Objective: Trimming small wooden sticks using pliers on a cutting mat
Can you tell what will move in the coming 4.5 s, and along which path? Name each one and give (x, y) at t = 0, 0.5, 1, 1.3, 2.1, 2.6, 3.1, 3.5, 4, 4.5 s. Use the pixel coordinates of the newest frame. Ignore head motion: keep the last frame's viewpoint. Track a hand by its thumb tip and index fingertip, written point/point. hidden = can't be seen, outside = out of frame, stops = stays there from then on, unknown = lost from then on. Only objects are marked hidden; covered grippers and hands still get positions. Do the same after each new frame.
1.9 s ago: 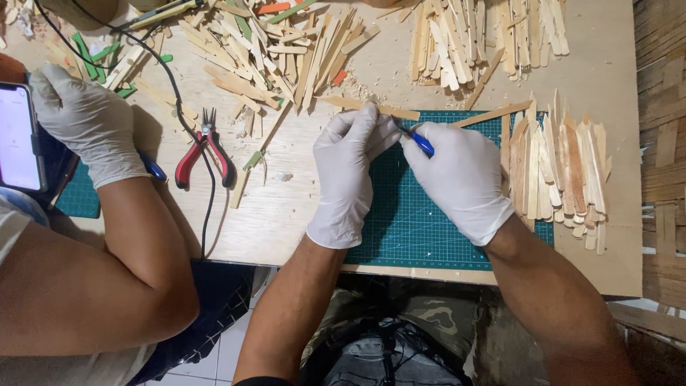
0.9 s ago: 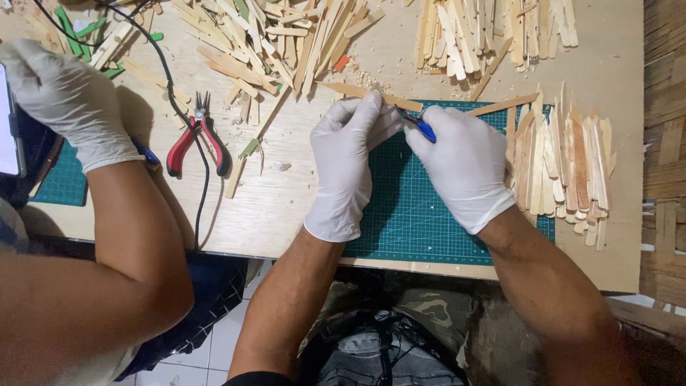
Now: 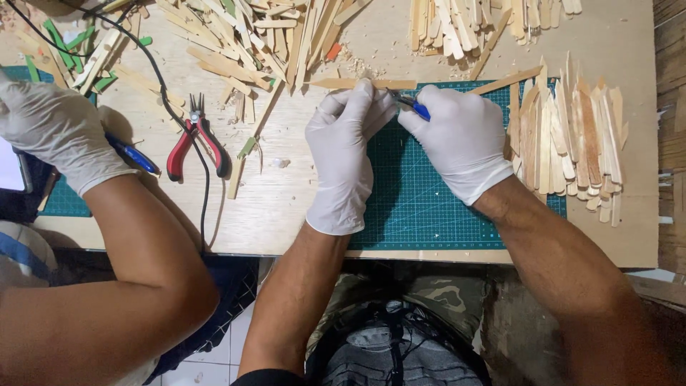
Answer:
blue-handled cutting pliers: (416, 107) (420, 105) (455, 79) (459, 72) (443, 81) (486, 63) (498, 61) (461, 82) (441, 107) (438, 107)
pointed wooden craft stick: (362, 84) (367, 81) (367, 81) (380, 67) (392, 47) (450, 65) (456, 60) (416, 42) (428, 64) (430, 71)
left hand: (373, 81)/(370, 94) (373, 77)/(370, 89) (375, 74)/(372, 87) (388, 76)/(388, 82) (407, 91)/(400, 86) (412, 101)/(409, 90) (412, 93)/(410, 86) (382, 80)/(383, 84) (398, 88)/(388, 98) (396, 93)/(386, 103)
right hand: (401, 106)/(426, 117) (411, 108)/(410, 74) (397, 83)/(410, 96) (402, 92)/(415, 91) (385, 94)/(399, 96) (431, 77)/(444, 68) (454, 89)/(440, 66) (420, 104)/(427, 109) (427, 108)/(430, 110) (421, 109)/(434, 113)

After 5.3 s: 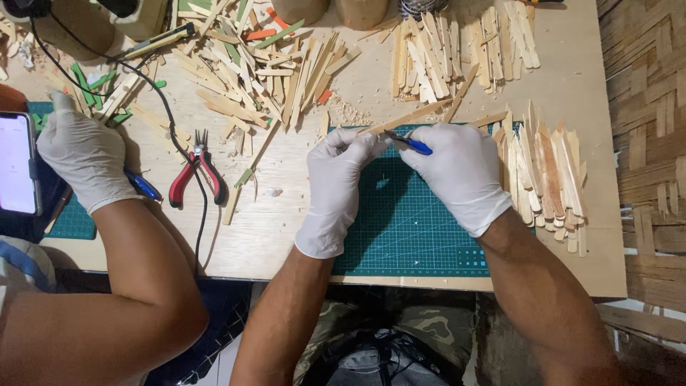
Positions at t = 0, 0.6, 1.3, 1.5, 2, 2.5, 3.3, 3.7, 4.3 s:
blue-handled cutting pliers: (413, 144) (414, 142) (412, 140) (413, 137) (431, 121) (428, 120) (431, 117) (433, 116) (426, 121)
pointed wooden craft stick: (406, 118) (406, 119) (405, 116) (405, 113) (403, 98) (410, 104) (405, 101) (416, 103) (370, 103)
left hand: (380, 134)/(371, 140) (380, 137)/(370, 140) (381, 135)/(371, 138) (377, 130)/(370, 134) (371, 127)/(367, 130) (381, 130)/(380, 138) (376, 128)/(375, 135) (393, 133)/(383, 125) (392, 146)/(383, 138)
right hand: (396, 148)/(414, 149) (398, 148)/(418, 150) (401, 142)/(423, 148) (395, 141)/(412, 135) (383, 127)/(399, 130) (381, 128)/(392, 121) (387, 121)/(397, 118) (393, 114)/(405, 124) (379, 129)/(398, 143)

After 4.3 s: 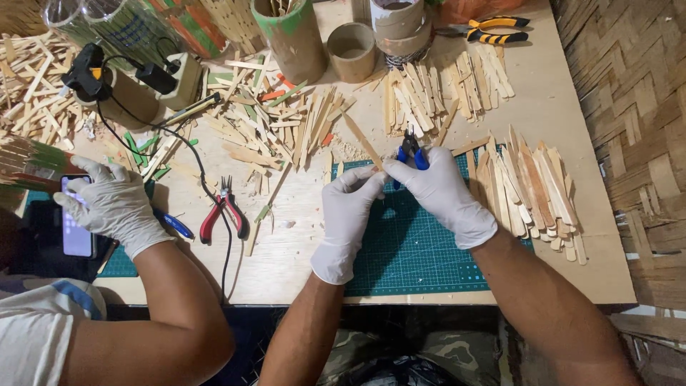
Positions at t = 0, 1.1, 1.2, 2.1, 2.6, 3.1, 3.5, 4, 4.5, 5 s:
blue-handled cutting pliers: (411, 151) (429, 143) (433, 146) (449, 134) (462, 125) (441, 148) (435, 150) (402, 180) stops
pointed wooden craft stick: (363, 142) (364, 162) (377, 169) (388, 160) (428, 164) (403, 179) (401, 184) (368, 161) stops
left hand: (387, 175)/(379, 169) (366, 162)/(343, 143) (366, 165)/(328, 136) (382, 174)/(367, 154) (349, 163)/(344, 149) (403, 192)/(398, 183) (401, 191)/(400, 186) (370, 168)/(372, 165) stops
right hand: (371, 162)/(390, 172) (393, 160)/(405, 164) (402, 164)/(414, 171) (413, 153)/(423, 159) (419, 142)/(436, 147) (415, 172)/(426, 178) (411, 174)/(425, 182) (394, 181)/(394, 181) stops

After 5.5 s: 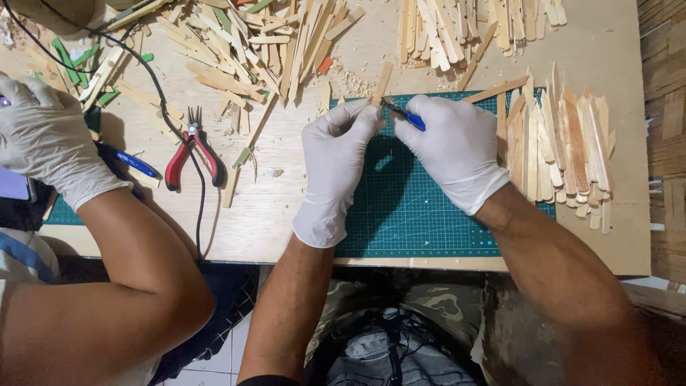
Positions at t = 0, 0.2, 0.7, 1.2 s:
blue-handled cutting pliers: (408, 117) (408, 117) (411, 112) (473, 70)
pointed wooden craft stick: (378, 94) (379, 94) (376, 90) (408, 110)
left hand: (383, 109)/(382, 101) (383, 109)/(384, 103) (379, 106)/(382, 104) (405, 123)/(406, 115)
right hand: (400, 115)/(413, 119) (397, 114)/(412, 120) (396, 109)/(414, 115) (407, 83)/(421, 82)

